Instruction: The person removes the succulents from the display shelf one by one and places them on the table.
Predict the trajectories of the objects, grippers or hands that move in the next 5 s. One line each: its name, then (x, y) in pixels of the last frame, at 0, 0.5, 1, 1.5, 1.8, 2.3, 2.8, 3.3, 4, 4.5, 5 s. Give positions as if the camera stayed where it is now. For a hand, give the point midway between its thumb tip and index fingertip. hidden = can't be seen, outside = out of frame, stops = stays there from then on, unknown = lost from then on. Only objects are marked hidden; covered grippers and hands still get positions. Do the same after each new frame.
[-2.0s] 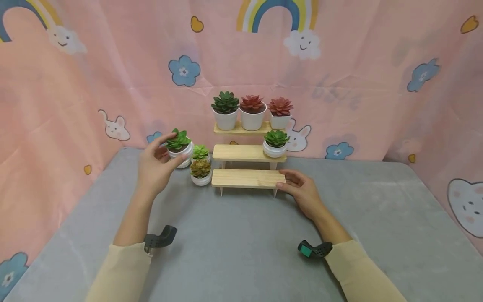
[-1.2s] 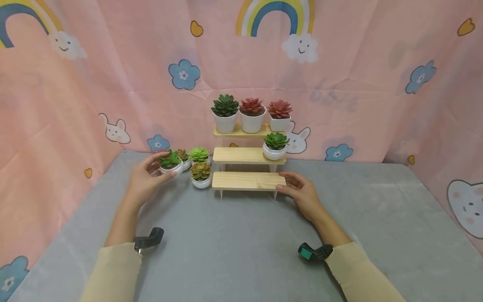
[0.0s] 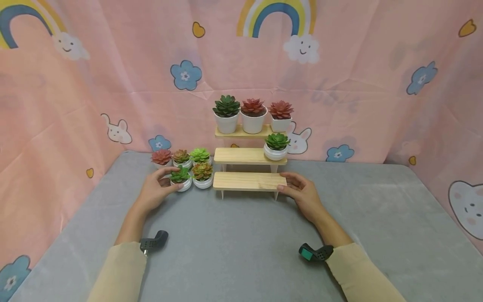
green rosette succulent in small round white pot: (276, 146) (276, 146) (276, 146) (276, 146) (278, 146) (261, 150) (200, 144) (152, 147) (150, 162) (152, 174) (154, 178)
left hand: (190, 177) (193, 161) (256, 147) (289, 142) (291, 147) (274, 150) (214, 144) (168, 145) (163, 161) (164, 174) (166, 178)

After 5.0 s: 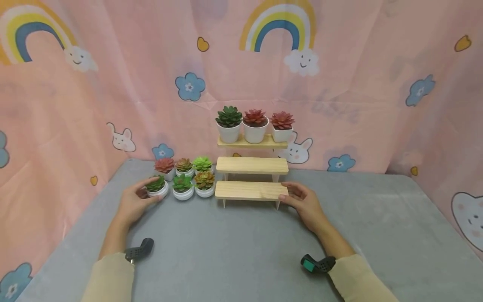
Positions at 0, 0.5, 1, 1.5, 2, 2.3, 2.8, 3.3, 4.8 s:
dark green succulent in large white pot: (229, 124) (229, 124) (229, 124) (229, 124) (229, 124) (227, 128) (208, 142) (194, 176) (196, 199)
left hand: (169, 187) (171, 160) (220, 128) (242, 119) (240, 121) (236, 125) (215, 141) (200, 175) (204, 192)

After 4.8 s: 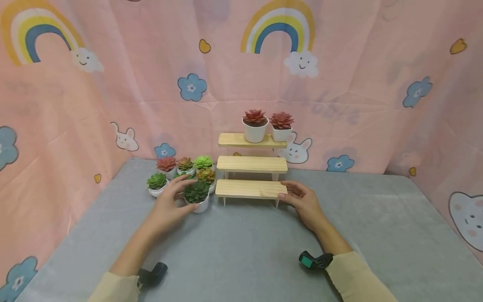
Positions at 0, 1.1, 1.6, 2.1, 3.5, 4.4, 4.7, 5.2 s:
red succulent in round white pot: (255, 126) (255, 126) (255, 125) (242, 130) (163, 178) (170, 197) stops
left hand: (205, 190) (263, 120) (269, 121) (256, 125) (175, 174) (183, 195) (182, 188) (195, 165)

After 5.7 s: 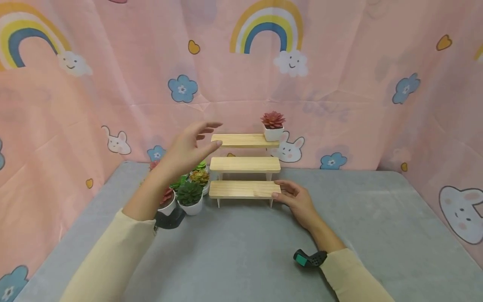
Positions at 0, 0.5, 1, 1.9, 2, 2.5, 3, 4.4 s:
red succulent in square white pot: (273, 126) (273, 126) (273, 126) (259, 135) (248, 135) (193, 151) (149, 167) (136, 187)
left hand: (229, 134) (254, 115) (277, 117) (271, 132) (262, 134) (208, 149) (160, 167) (148, 185)

